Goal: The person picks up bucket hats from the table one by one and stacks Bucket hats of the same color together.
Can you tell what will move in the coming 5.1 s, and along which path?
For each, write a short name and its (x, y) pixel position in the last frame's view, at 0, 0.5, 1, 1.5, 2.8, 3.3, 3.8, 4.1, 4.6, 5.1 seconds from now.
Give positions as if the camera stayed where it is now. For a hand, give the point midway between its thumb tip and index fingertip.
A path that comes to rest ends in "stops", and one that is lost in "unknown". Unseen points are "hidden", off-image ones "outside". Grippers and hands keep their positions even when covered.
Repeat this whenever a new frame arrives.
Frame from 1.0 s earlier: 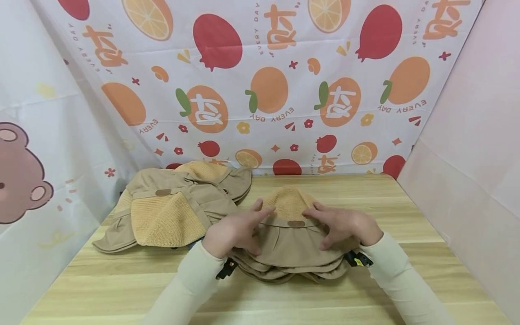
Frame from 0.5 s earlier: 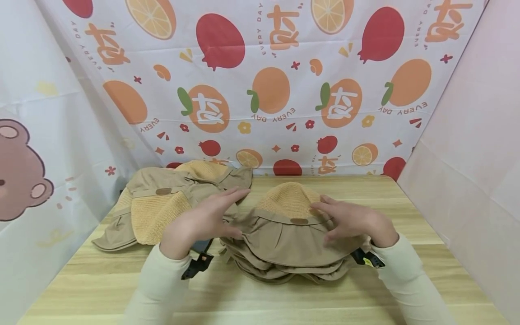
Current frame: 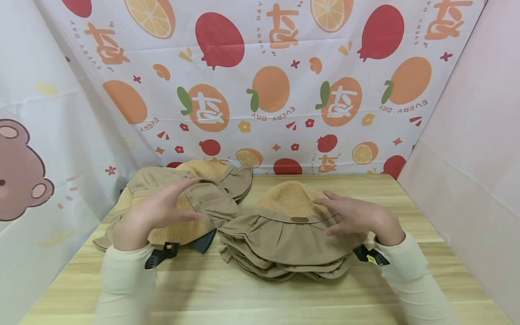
khaki bucket hat with straw crown: (183, 199) (183, 199) (176, 203) (176, 201) (228, 162) (240, 175) (239, 177) (236, 174) (229, 168) (241, 164)
left hand: (186, 199) (135, 199) (121, 226) (120, 229) (187, 136) (212, 147) (215, 146) (212, 142) (188, 151) (180, 179)

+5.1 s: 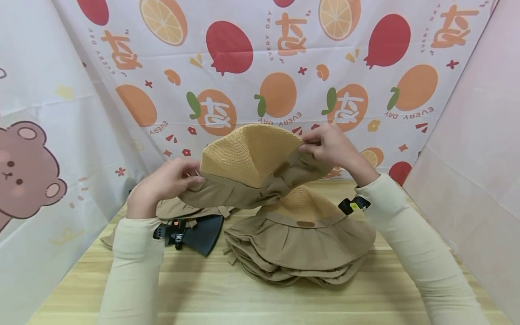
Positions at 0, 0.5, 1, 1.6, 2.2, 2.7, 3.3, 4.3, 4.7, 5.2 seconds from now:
khaki bucket hat with straw crown: (253, 168) (268, 166) (283, 179) (297, 196) (302, 202) (303, 212) (300, 217) (297, 218) (297, 220) (295, 223)
left hand: (189, 181) (196, 175) (211, 187) (226, 199) (235, 209) (237, 217) (238, 218) (253, 216) (279, 229) (277, 229)
right hand: (289, 149) (301, 150) (322, 165) (337, 180) (338, 185) (338, 195) (337, 205) (319, 207) (299, 221) (297, 224)

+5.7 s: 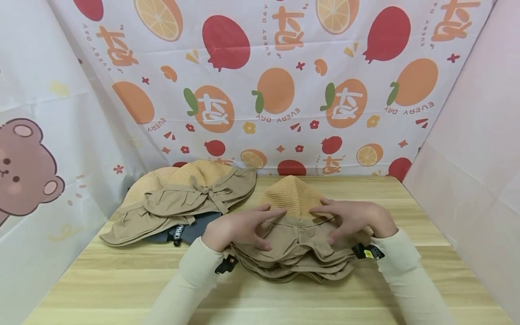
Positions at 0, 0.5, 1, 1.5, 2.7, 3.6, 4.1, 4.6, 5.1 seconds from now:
khaki bucket hat with straw crown: (201, 188) (201, 188) (201, 188) (201, 188) (201, 188) (201, 188) (201, 188) (197, 186) (184, 166)
left hand: (265, 229) (249, 233) (248, 233) (247, 233) (248, 236) (211, 202) (153, 193) (136, 204) (120, 163)
right hand: (306, 226) (323, 228) (323, 229) (323, 229) (322, 230) (322, 223) (324, 216) stops

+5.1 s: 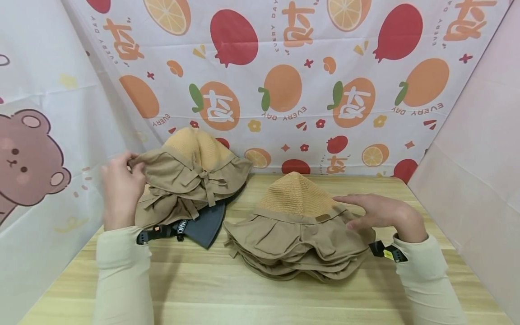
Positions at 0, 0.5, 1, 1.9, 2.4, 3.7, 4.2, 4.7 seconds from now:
khaki bucket hat with straw crown: (195, 166) (214, 167) (253, 193) (257, 198) (251, 193) (243, 177) (255, 191) (268, 191)
left hand: (125, 159) (165, 157) (225, 198) (235, 227) (217, 212) (175, 162) (185, 170) unknown
right hand: (328, 214) (324, 204) (305, 198) (253, 201) (250, 196) (273, 166) (291, 175) (307, 181)

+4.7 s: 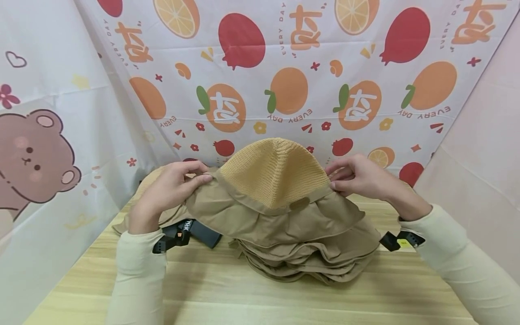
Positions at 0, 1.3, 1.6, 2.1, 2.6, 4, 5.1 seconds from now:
khaki bucket hat with straw crown: (275, 192) (312, 204) (312, 209) (307, 212) (306, 213) (302, 219) (306, 213)
right hand: (314, 183) (347, 183) (343, 190) (333, 195) (297, 189) (295, 198) (324, 215)

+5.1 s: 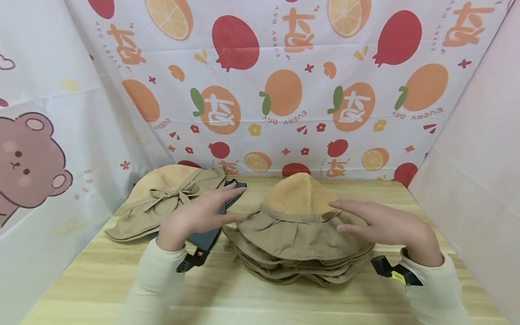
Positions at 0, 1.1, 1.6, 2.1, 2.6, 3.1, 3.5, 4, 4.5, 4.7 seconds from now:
khaki bucket hat with straw crown and bow: (167, 196) (167, 196) (167, 196) (172, 196) (169, 194) (165, 187) (161, 179) (153, 172) (177, 173) (180, 173)
left hand: (229, 204) (128, 195) (103, 214) (100, 227) (103, 211) unknown

